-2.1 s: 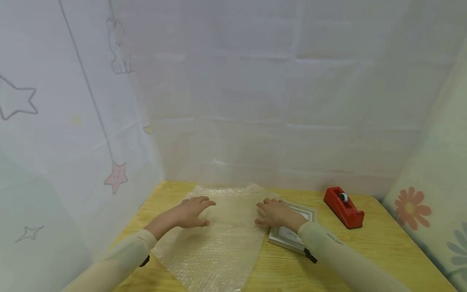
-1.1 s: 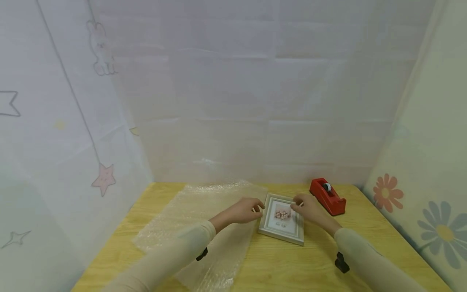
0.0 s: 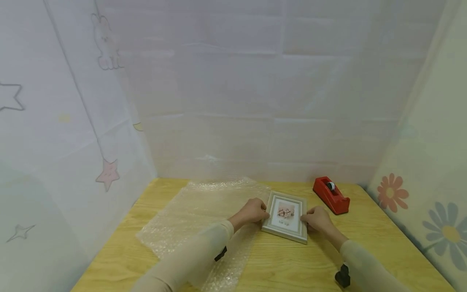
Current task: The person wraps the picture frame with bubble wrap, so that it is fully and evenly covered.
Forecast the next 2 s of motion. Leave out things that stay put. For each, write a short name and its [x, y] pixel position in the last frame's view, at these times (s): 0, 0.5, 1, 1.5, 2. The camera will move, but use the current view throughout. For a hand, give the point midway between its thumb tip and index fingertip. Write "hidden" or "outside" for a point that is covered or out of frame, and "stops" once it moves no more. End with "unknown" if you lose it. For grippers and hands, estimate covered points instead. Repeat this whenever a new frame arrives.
silver picture frame: [285, 217] [285, 216] [287, 212] [288, 196] [275, 184]
left hand: [262, 215] [258, 215] [258, 210] [261, 198] [248, 188]
right hand: [297, 220] [297, 219] [299, 213] [300, 196] [292, 188]

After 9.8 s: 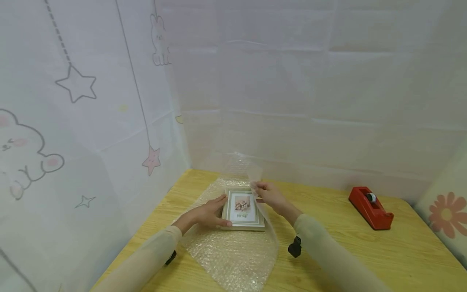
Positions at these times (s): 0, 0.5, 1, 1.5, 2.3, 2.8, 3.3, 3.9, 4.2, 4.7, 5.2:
right hand: [247, 186] [239, 188] [236, 192] [229, 198] stops

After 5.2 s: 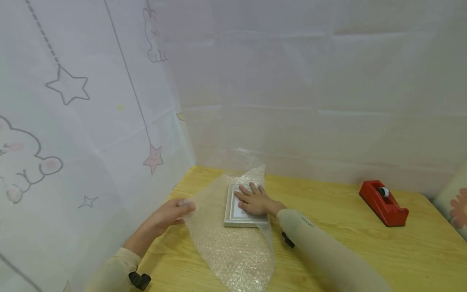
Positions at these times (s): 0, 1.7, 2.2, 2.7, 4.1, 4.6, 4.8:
clear bubble wrap sheet: [235, 225] [249, 220] [248, 221] stops
left hand: [187, 205] [250, 211] [255, 216] [257, 221] [254, 233] [237, 239] [233, 260]

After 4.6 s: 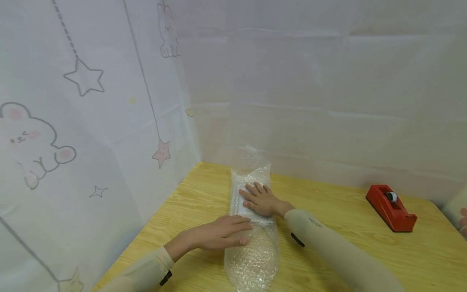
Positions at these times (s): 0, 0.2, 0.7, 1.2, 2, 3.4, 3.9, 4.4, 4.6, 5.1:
clear bubble wrap sheet: [251, 222] [252, 223] [252, 224] [252, 223] [252, 222] [253, 201] stops
left hand: [242, 236] [237, 257] [234, 267] [225, 272] [230, 256] [229, 193] [229, 192] [229, 193] [231, 191] [232, 189]

